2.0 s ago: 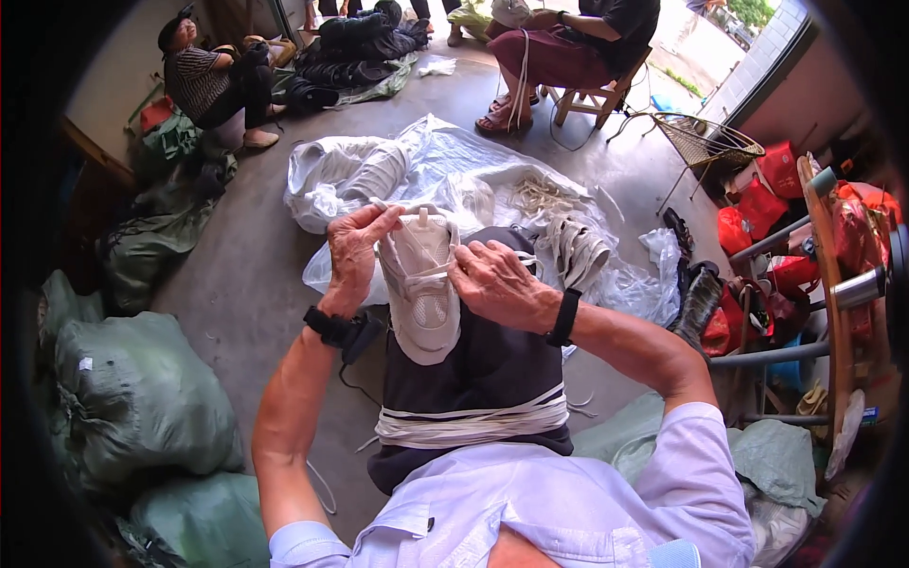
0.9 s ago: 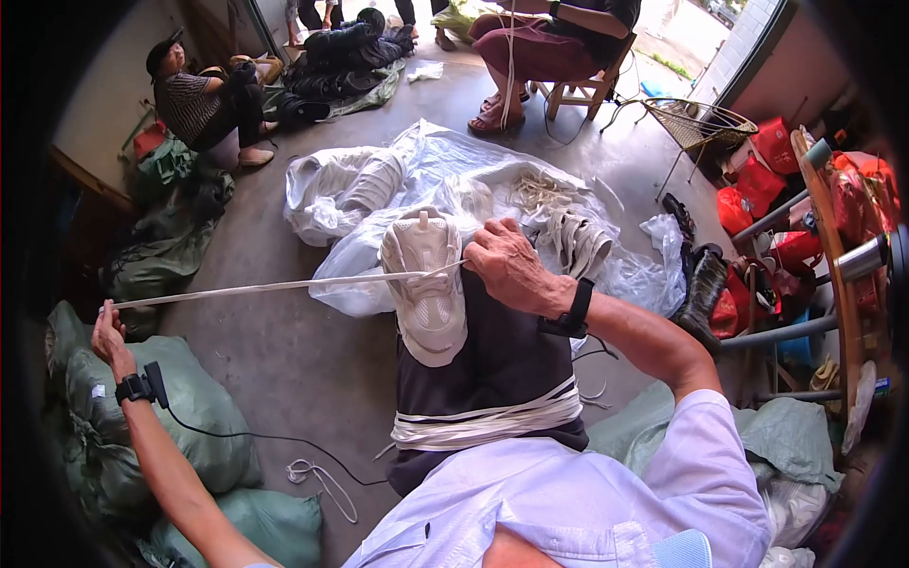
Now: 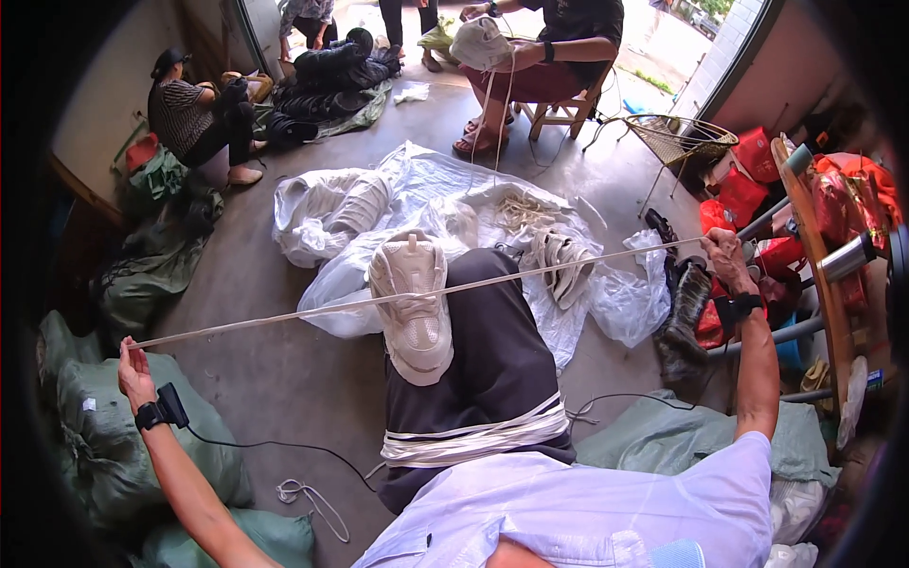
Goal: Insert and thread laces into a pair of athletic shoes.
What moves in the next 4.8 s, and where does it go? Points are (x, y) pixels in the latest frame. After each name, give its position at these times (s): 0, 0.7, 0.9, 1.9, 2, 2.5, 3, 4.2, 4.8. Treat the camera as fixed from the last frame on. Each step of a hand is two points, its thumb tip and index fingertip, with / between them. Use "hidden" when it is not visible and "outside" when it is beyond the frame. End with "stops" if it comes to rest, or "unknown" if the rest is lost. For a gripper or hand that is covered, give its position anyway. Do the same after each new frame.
left hand: (118, 342)/(123, 336) (115, 380)/(115, 370) (124, 389)/(124, 379) (357, 295)/(363, 303) (365, 297)/(372, 306) (376, 303)/(378, 313) (382, 297)/(382, 307) (415, 284)/(407, 290) (401, 279)/(395, 278)
right hand: (703, 237)/(707, 245) (723, 225)/(717, 221) (638, 220)/(635, 221) (446, 290)/(451, 291) (440, 292)/(447, 290) (440, 296)/(445, 292) (435, 295)/(440, 292) (423, 276)/(430, 280) (428, 299)/(431, 290)

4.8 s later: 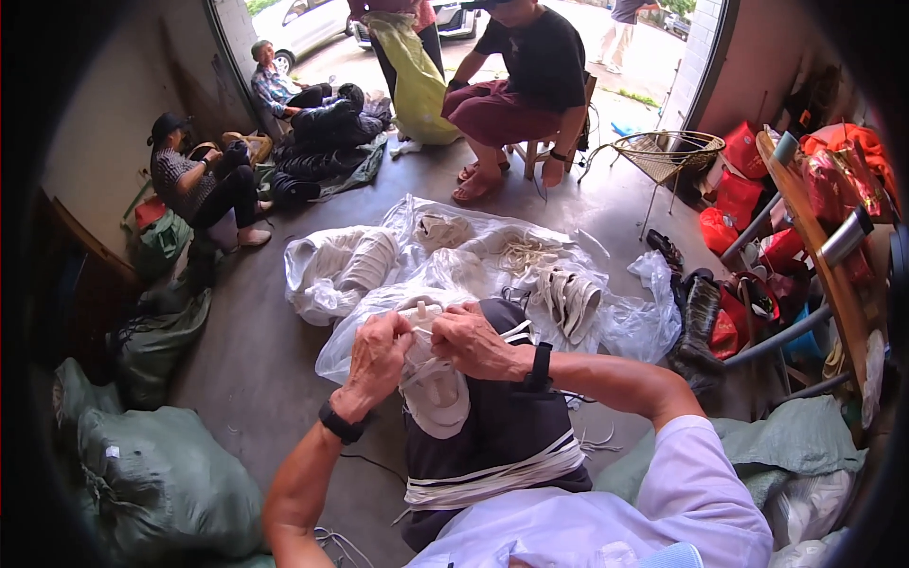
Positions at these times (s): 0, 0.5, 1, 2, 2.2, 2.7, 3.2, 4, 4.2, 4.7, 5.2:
white athletic shoe: (432, 372) (430, 373) (430, 371) hidden hidden hidden hidden hidden hidden (460, 351) (443, 369)
single white shoelace: (428, 361) (428, 362) (428, 357) hidden hidden hidden hidden hidden hidden hidden (450, 353)
large bundle of white laces: hidden hidden hidden hidden hidden hidden hidden (823, 430) (817, 419) (835, 311) (687, 155)
left hand: (410, 337)/(404, 336) (406, 322)/(412, 317) (396, 320)/(398, 328) (549, 315)/(534, 306) (578, 326)/(564, 316) (566, 316)/(553, 307) (541, 306)/(529, 300) (512, 291)/(504, 286) (507, 284)/(500, 280) (448, 289)/(448, 284) (429, 318)/(427, 314)

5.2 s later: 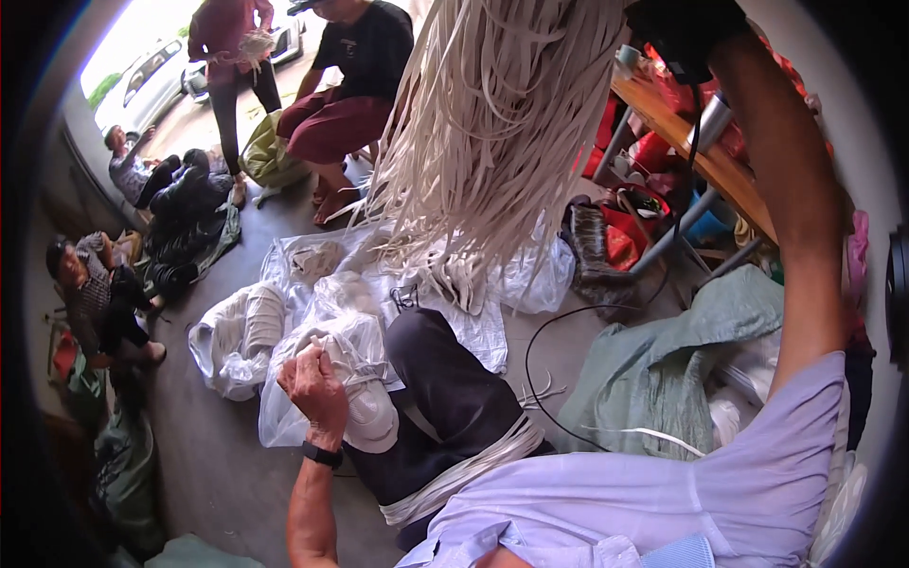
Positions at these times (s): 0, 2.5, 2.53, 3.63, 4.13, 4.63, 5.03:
white athletic shoe: (355, 396) (330, 383) (330, 383) (338, 397) (348, 404) stops
large bundle of white laces: (497, 114) (190, 229) (190, 232) (146, 197) stops
left hand: (324, 356)/(322, 353) (129, 170)/(136, 163) (128, 171)/(134, 164) (350, 399)/(303, 360) (339, 394)/(308, 367) (317, 381)/(300, 362) (323, 389)/(318, 369)
right hand: outside (340, 232)/(312, 166) (324, 215)/(297, 151) (343, 332)/(327, 308) (391, 368)/(371, 350) (389, 355)/(365, 333) (365, 362)/(338, 349)

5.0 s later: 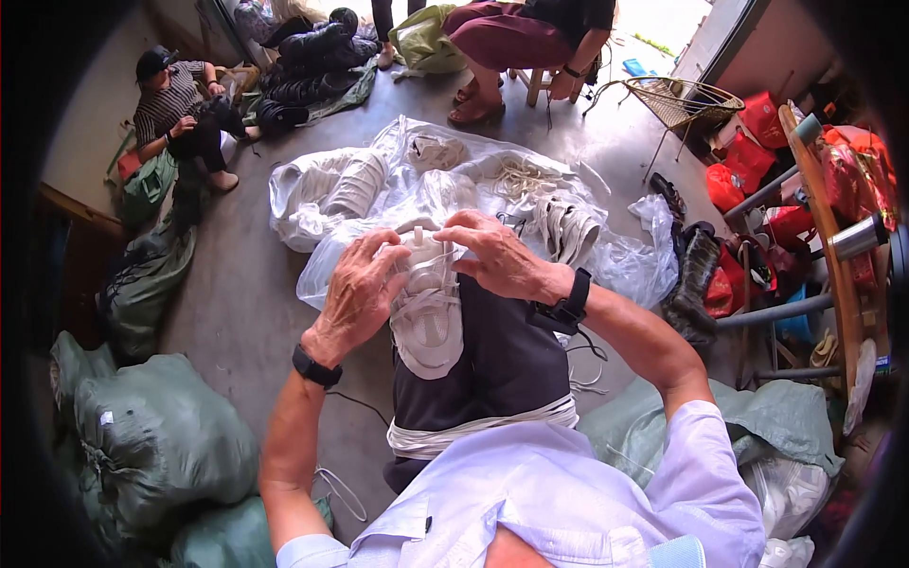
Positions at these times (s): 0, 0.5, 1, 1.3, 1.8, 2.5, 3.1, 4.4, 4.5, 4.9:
left hand: (399, 276)/(404, 253) (406, 262)/(398, 256) (405, 257)/(400, 257) (408, 261)/(402, 259) (401, 264)/(396, 262) (390, 273)/(385, 270) (394, 261)/(390, 258) (417, 270)/(403, 256) (423, 270)/(408, 256) (410, 265)/(405, 268)
right hand: (456, 269)/(436, 242) (439, 281)/(438, 263) (435, 281)/(436, 273) (424, 201)/(417, 155) (394, 71)/(392, 20) (511, 200)/(507, 191) (452, 263)/(451, 253) (393, 243)/(408, 240) (378, 250)/(393, 239) (435, 298)/(447, 288)

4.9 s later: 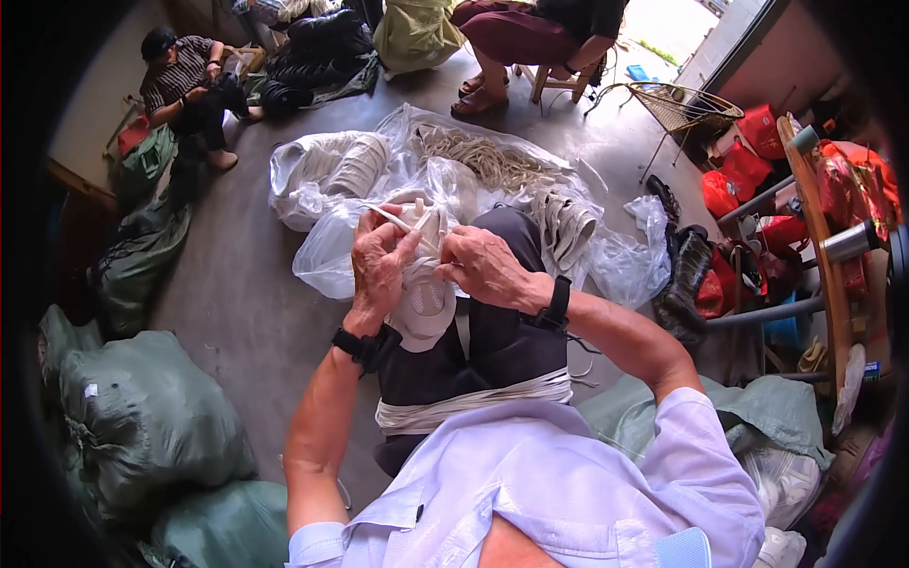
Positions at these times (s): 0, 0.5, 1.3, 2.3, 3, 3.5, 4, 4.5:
single white shoelace: (422, 257) (421, 264) (421, 258) (434, 259) (392, 250) (392, 251) (396, 251) (417, 263)
left hand: (418, 236)/(411, 240) (415, 238)/(411, 239) (413, 240)/(411, 238) (403, 236)/(401, 238) (143, 248)/(140, 241) (142, 257)/(143, 259) (371, 227)/(374, 212) (408, 234)/(400, 229)
right hand: (439, 271)/(452, 262) (437, 274)/(442, 264) (449, 243)/(452, 244) (545, 252)/(565, 258) (435, 280)/(430, 262) (439, 248)/(429, 231) (415, 245)/(411, 236) (426, 244)/(426, 239)

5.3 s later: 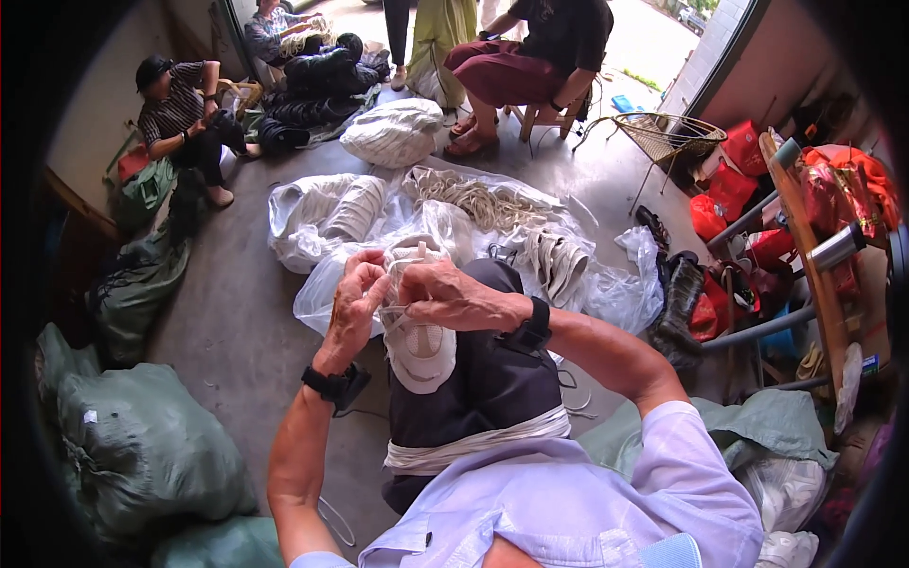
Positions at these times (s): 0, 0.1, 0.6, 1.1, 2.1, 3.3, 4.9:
single white shoelace: (398, 307) (397, 310) (436, 292) (432, 288) (416, 312) (442, 281) (477, 284)
left hand: (387, 278)/(386, 285) (388, 277)/(388, 286) (407, 312)/(402, 311) (426, 322)/(421, 304) (405, 278)/(406, 261) (417, 303)/(410, 296) (438, 280)/(431, 267)
right hand: (407, 314)/(402, 300) (413, 305)/(399, 291) (483, 75)/(479, 72) (376, 215)/(388, 202) (428, 303)/(422, 290) (544, 230)/(549, 228) (655, 256)/(659, 263)

